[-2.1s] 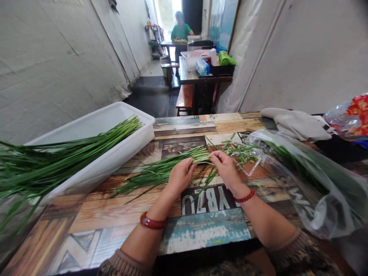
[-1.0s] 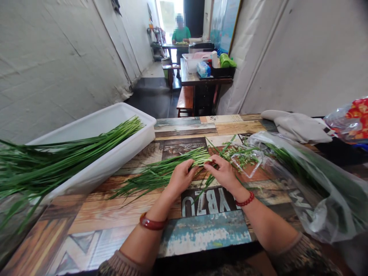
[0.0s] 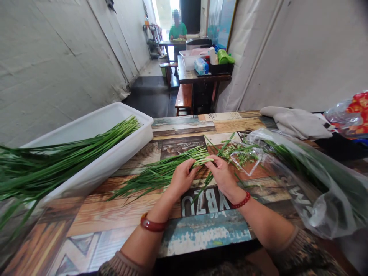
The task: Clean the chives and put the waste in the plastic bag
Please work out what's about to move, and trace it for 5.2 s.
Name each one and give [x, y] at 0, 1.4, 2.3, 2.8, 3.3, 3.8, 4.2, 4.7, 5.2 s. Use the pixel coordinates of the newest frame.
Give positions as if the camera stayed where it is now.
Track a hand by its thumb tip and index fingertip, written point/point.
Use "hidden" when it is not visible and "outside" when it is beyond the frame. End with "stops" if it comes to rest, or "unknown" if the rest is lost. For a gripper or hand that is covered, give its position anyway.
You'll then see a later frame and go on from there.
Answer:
left hand: [198, 167]/[195, 172] [195, 165]/[191, 172] [196, 165]/[194, 170] [196, 166]/[195, 169] [195, 164]/[192, 170] [190, 161]/[189, 166] [193, 163]/[193, 168] [188, 160]/[186, 164] [185, 157]/[185, 163]
right hand: [204, 161]/[203, 162] [211, 157]/[209, 159] [205, 162]/[205, 163] [205, 164]/[205, 165] [215, 154]/[213, 156] [220, 151]/[220, 150] [210, 159]/[213, 144] [219, 152]/[217, 152] [211, 157]/[208, 155]

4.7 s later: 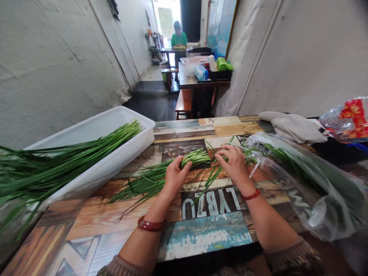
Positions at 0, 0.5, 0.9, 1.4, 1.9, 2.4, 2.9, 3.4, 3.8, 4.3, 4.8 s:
left hand: [189, 162]/[187, 167] [186, 159]/[186, 165] [186, 160]/[188, 162] [186, 161]/[189, 163] [189, 160]/[190, 163] [192, 168]/[195, 166] [193, 167]/[194, 170] [191, 165]/[192, 168] [192, 166]/[193, 171] [191, 162]/[188, 167] [189, 162]/[192, 159]
right hand: [219, 155]/[218, 155] [212, 160]/[209, 158] [211, 161]/[209, 163] [218, 156]/[217, 154] [210, 162]/[209, 163] [206, 162]/[206, 163] [212, 157]/[209, 159] [220, 155]/[218, 154] [210, 160]/[210, 157] [214, 157]/[213, 159] [209, 162]/[208, 163]

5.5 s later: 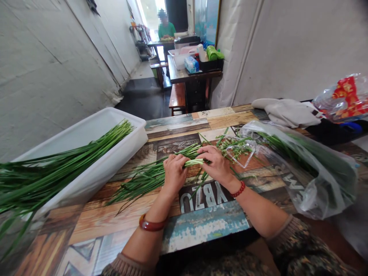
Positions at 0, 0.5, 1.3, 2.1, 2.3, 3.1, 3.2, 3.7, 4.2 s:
right hand: [200, 160]/[196, 161] [211, 146]/[209, 151] [212, 149]/[215, 151] [198, 163]/[200, 164] [198, 164]/[201, 164] [211, 149]/[211, 153] [207, 154]/[204, 150] [203, 160]/[198, 150] [213, 147]/[210, 150]

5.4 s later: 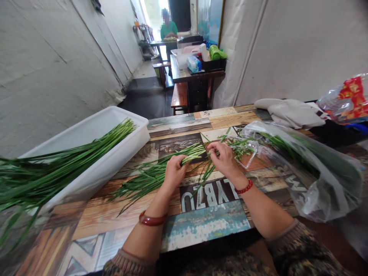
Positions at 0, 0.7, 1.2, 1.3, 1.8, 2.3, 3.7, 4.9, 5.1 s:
left hand: [188, 162]/[190, 163] [190, 166]/[194, 162] [187, 167]/[193, 161] [187, 167]/[193, 162] [187, 167]/[193, 162] [185, 166]/[190, 162] [186, 168]/[192, 164] [180, 160]/[182, 160] [181, 159]/[183, 160]
right hand: [213, 152]/[208, 151] [205, 156]/[203, 158] [204, 156]/[203, 157] [203, 156]/[203, 157] [203, 157]/[203, 158] [211, 149]/[209, 153] [213, 146]/[211, 151] [206, 157]/[206, 158] [207, 155]/[205, 156]

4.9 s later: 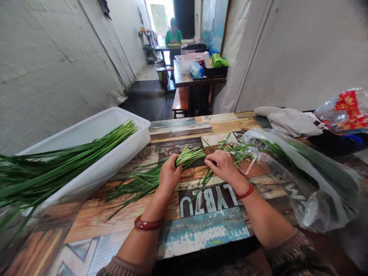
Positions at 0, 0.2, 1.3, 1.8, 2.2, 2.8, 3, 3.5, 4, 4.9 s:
left hand: [181, 163]/[182, 163] [182, 162]/[183, 163] [188, 165]/[190, 168] [189, 166]/[188, 171] [188, 166]/[188, 171] [188, 166]/[187, 170] [187, 166]/[188, 169] [191, 169]/[192, 171] [193, 169]/[191, 174] [181, 163]/[184, 161]
right hand: [206, 161]/[206, 162] [207, 159]/[206, 160] [206, 159]/[205, 162] [213, 153]/[211, 159] [205, 162]/[205, 163] [207, 158]/[212, 162] [208, 157]/[208, 161] [204, 161]/[203, 164] [208, 154]/[207, 157] [193, 182]/[188, 178]

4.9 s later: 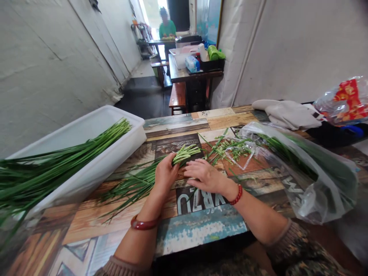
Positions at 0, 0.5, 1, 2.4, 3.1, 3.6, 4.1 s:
left hand: [177, 161]/[180, 159] [177, 158]/[178, 161] [177, 158]/[179, 162] [179, 160]/[181, 162] [183, 165]/[184, 167] [186, 165]/[185, 168] [187, 163]/[185, 168]
right hand: [189, 180]/[184, 176] [202, 158]/[198, 153] [201, 161]/[198, 155] [199, 160]/[198, 160] [200, 156]/[199, 159] [197, 158]/[196, 160] [216, 143]/[214, 149]

